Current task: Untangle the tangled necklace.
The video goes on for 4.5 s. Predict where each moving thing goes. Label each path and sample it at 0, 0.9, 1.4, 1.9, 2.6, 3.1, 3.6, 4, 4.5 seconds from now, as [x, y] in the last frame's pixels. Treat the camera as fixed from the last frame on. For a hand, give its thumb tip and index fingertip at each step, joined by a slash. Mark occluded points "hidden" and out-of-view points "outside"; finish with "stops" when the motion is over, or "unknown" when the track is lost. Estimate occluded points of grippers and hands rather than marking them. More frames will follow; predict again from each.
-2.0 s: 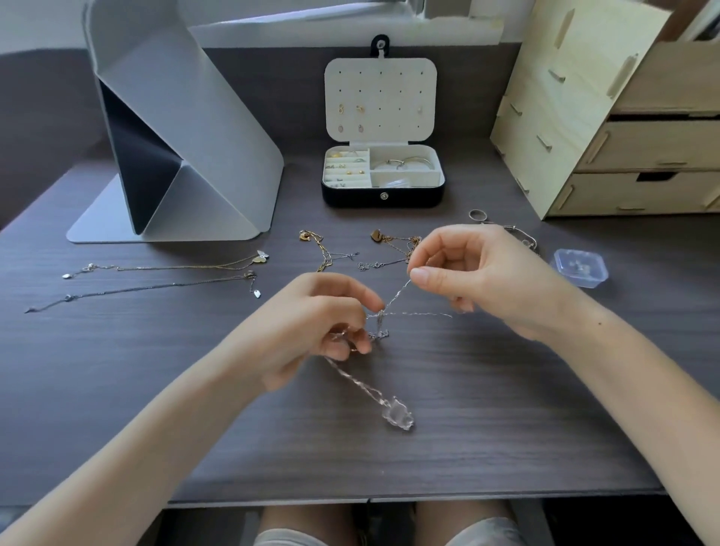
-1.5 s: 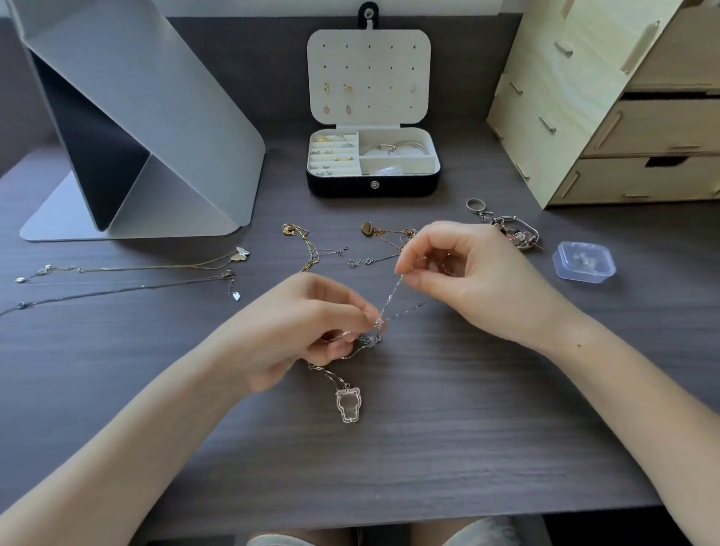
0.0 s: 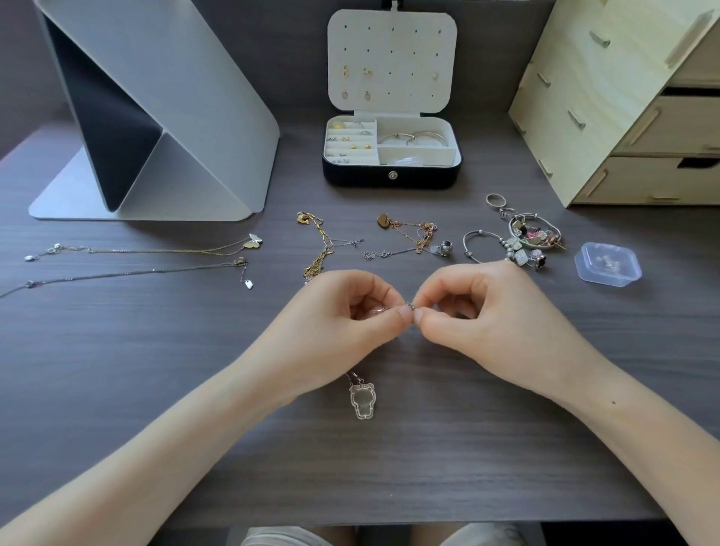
silver necklace with bear-shaped pendant: [360, 392] [358, 382] [355, 381] [349, 374] [349, 377] [346, 367] [350, 375] stops
silver beaded necklace: [411, 308] [406, 321] [411, 321] [408, 329] [410, 342] [429, 362] [424, 358] [419, 356] [415, 354]
left hand: [422, 311]/[413, 321] [391, 322]/[386, 322] [417, 305]/[420, 316] [409, 281]/[408, 303] [410, 295]/[395, 291] [402, 294]/[387, 314] [416, 332]/[425, 328] [401, 301]/[417, 312] [400, 291]/[412, 314]
right hand: [402, 316]/[411, 327] [430, 322]/[426, 328] [434, 318]/[432, 321] [431, 293]/[427, 299] [432, 315]/[443, 317] [422, 317]/[436, 316] [423, 320]/[430, 313] [425, 294]/[427, 303] [417, 281]/[412, 287]

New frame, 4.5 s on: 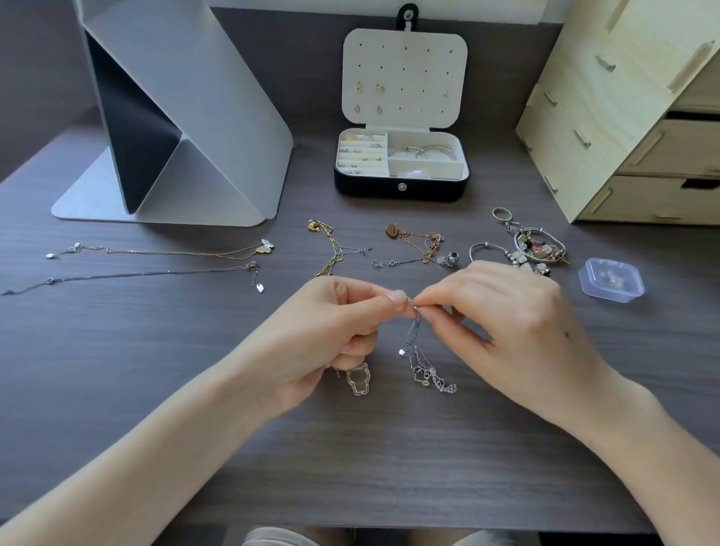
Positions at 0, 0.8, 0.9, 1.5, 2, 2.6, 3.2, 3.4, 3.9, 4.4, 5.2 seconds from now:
silver necklace with bear-shaped pendant: [358, 377] [352, 374] [352, 374] [359, 377] [356, 375] [362, 374] [360, 367] [357, 367] [357, 390] hidden [114, 325]
silver beaded necklace: [422, 360] [414, 357] [416, 355] [429, 367] [442, 365] [440, 363] [431, 357] [438, 351] [441, 373] stops
left hand: [408, 299]/[419, 322] [374, 284]/[375, 306] [370, 278]/[375, 302] [399, 273]/[416, 298] [361, 309]/[352, 323] [413, 325]/[419, 330] [407, 315]/[401, 324] [388, 286]/[392, 308] [411, 274]/[410, 303] [256, 270]/[245, 305] [27, 306]/[63, 285]
right hand: [424, 290]/[419, 296] [438, 298]/[434, 309] [445, 303]/[442, 315] [390, 319]/[394, 318] [424, 313]/[401, 323] [423, 316]/[409, 306] [457, 303]/[448, 306] [475, 304]/[458, 308] [399, 273]/[394, 265] [507, 8]/[497, 43] [262, 290]/[268, 279]

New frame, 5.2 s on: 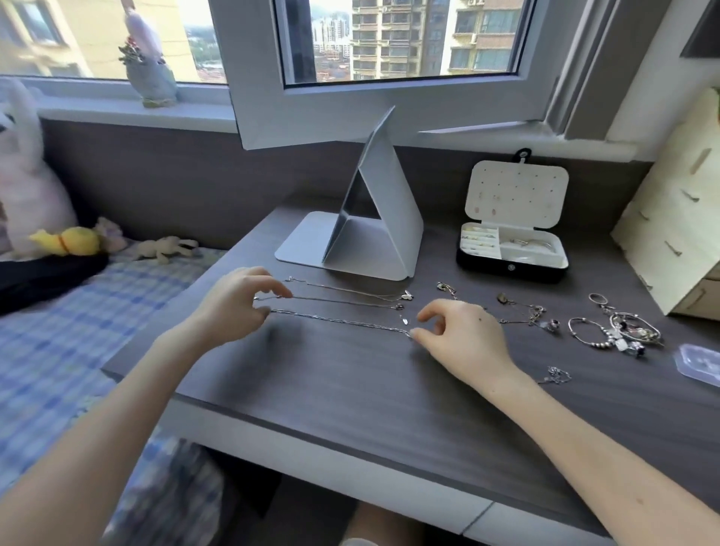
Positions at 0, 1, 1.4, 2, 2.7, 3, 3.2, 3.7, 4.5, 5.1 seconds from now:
silver beaded necklace: [555, 376] [558, 390] [569, 333] [376, 333] [326, 340] [317, 340] [316, 334] stops
gold link chain: [449, 290] [449, 290] [449, 290] [449, 290] [449, 290] [449, 290] [449, 290] [455, 317] [455, 325] [456, 319]
thin silver bracelet: [471, 308] [471, 308] [471, 308] [471, 308] [471, 308] [471, 308] [471, 308] [471, 308] [463, 312] [443, 307]
left hand: [267, 307]/[289, 298] [537, 381]/[531, 380] [515, 295]/[521, 305] [286, 292]/[283, 292] [254, 314]/[236, 321] [246, 321]/[234, 321] [268, 298]/[258, 293] [427, 305]/[434, 306] [444, 285]/[447, 271] [413, 272]/[429, 277]
right hand: [413, 320]/[415, 315] [547, 368]/[533, 372] [566, 359]/[564, 359] [417, 331]/[405, 317] [412, 339]/[389, 325] [406, 339]/[386, 328] [428, 330]/[411, 325] [466, 352]/[468, 351] [472, 300]/[475, 299] [431, 280]/[431, 283]

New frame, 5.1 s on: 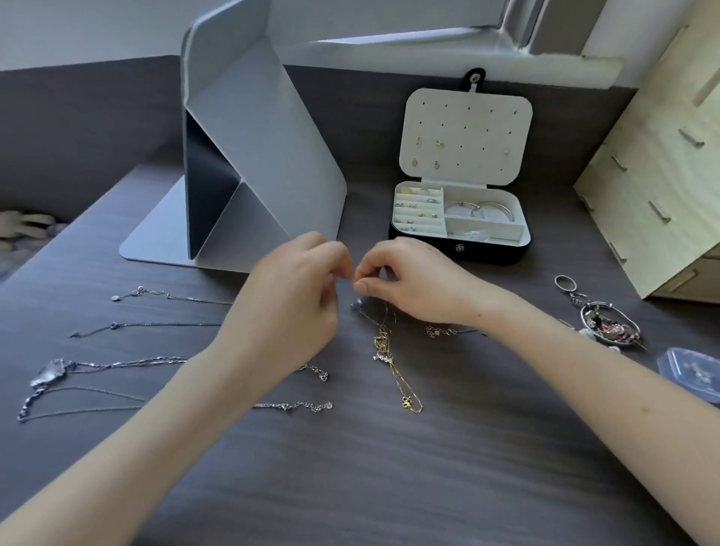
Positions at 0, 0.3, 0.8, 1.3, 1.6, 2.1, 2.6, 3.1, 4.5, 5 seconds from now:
gold link chain: [384, 347] [385, 343] [395, 358] [426, 405] [428, 407] [423, 408] [417, 410] [413, 411] [411, 406] [411, 402]
thin silver bracelet: [369, 317] [377, 329] [392, 365] [411, 411] [410, 411] [405, 403] [400, 394] [388, 392] [396, 395] [437, 398]
left hand: [319, 277]/[345, 281] [315, 348]/[362, 329] [305, 383]/[367, 334] [333, 421]/[391, 367] [418, 415]/[396, 417] [382, 435]/[373, 442] [340, 388]/[340, 408] [348, 351]/[341, 366] [328, 374]/[401, 395] [324, 400]/[396, 411]
right hand: [352, 279]/[352, 281] [364, 268]/[374, 265] [409, 382]/[420, 389] [458, 447]/[472, 454] [445, 417]/[458, 425] [445, 415]/[459, 421] [447, 419]/[459, 422] [351, 350]/[365, 339] [392, 385]/[418, 381] [472, 389]/[458, 382]

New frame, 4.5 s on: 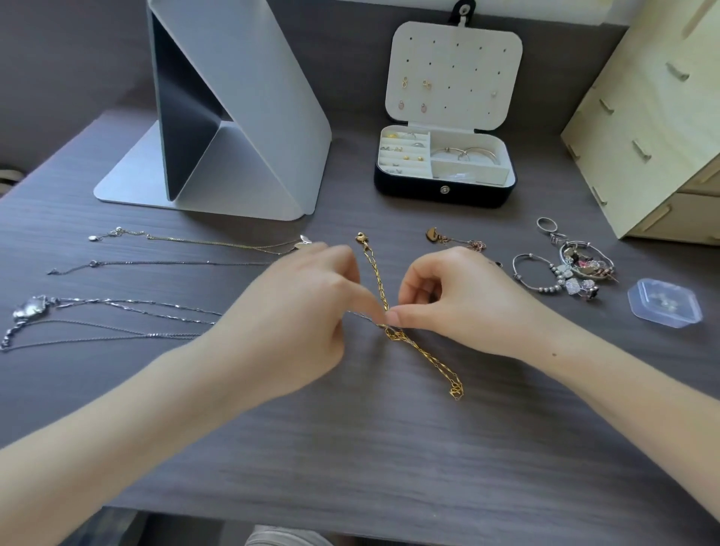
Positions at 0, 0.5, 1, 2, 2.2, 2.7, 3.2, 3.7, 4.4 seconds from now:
gold link chain: [394, 332] [394, 330] [393, 327] [405, 312] [410, 317] [434, 331] [438, 328] [415, 323] [419, 327]
thin silver bracelet: [380, 323] [420, 327] [429, 330] [466, 350] [468, 350] [472, 350] [472, 350] [470, 351] [435, 316]
left hand: [313, 302]/[384, 323] [310, 328]/[380, 340] [337, 296]/[391, 310] [332, 305]/[385, 294] [348, 317]/[395, 318] [359, 331]/[417, 327] [367, 331]/[424, 330] [367, 334]/[422, 333] [339, 333]/[404, 361]
right hand: [376, 315]/[402, 311] [453, 319]/[440, 312] [486, 345]/[488, 353] [465, 378]/[489, 373] [429, 370]/[445, 375] [465, 298]/[481, 316] [465, 279]/[475, 291] [416, 322]/[430, 318] [424, 286]/[442, 287]

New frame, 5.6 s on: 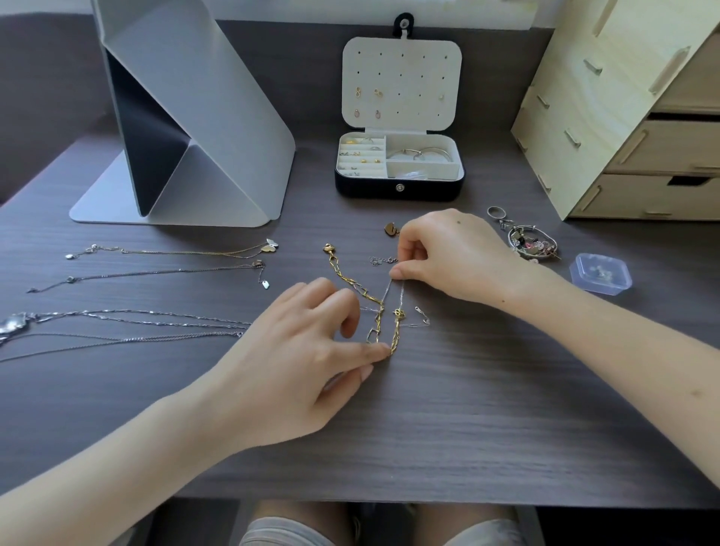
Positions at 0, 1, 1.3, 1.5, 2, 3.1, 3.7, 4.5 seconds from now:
gold link chain: [379, 315] [365, 337] [362, 340] [363, 336] [363, 336] [349, 336] [346, 338] [348, 325]
thin silver bracelet: [394, 287] [390, 293] [393, 295] [388, 302] [376, 312] [375, 313] [373, 333] [378, 324]
left hand: [367, 358]/[384, 352] [363, 414]/[381, 394] [351, 397]/[366, 378] [329, 317]/[333, 302] [326, 300]/[324, 309] [335, 324]/[331, 325] [333, 310]/[340, 335] [337, 318]/[339, 334]
right hand: [385, 266]/[402, 263] [457, 286]/[397, 284] [467, 287]/[407, 295] [423, 298]/[400, 298] [378, 302]/[379, 296] [385, 304]/[393, 304] [371, 315]/[371, 306] [355, 274]/[361, 283]

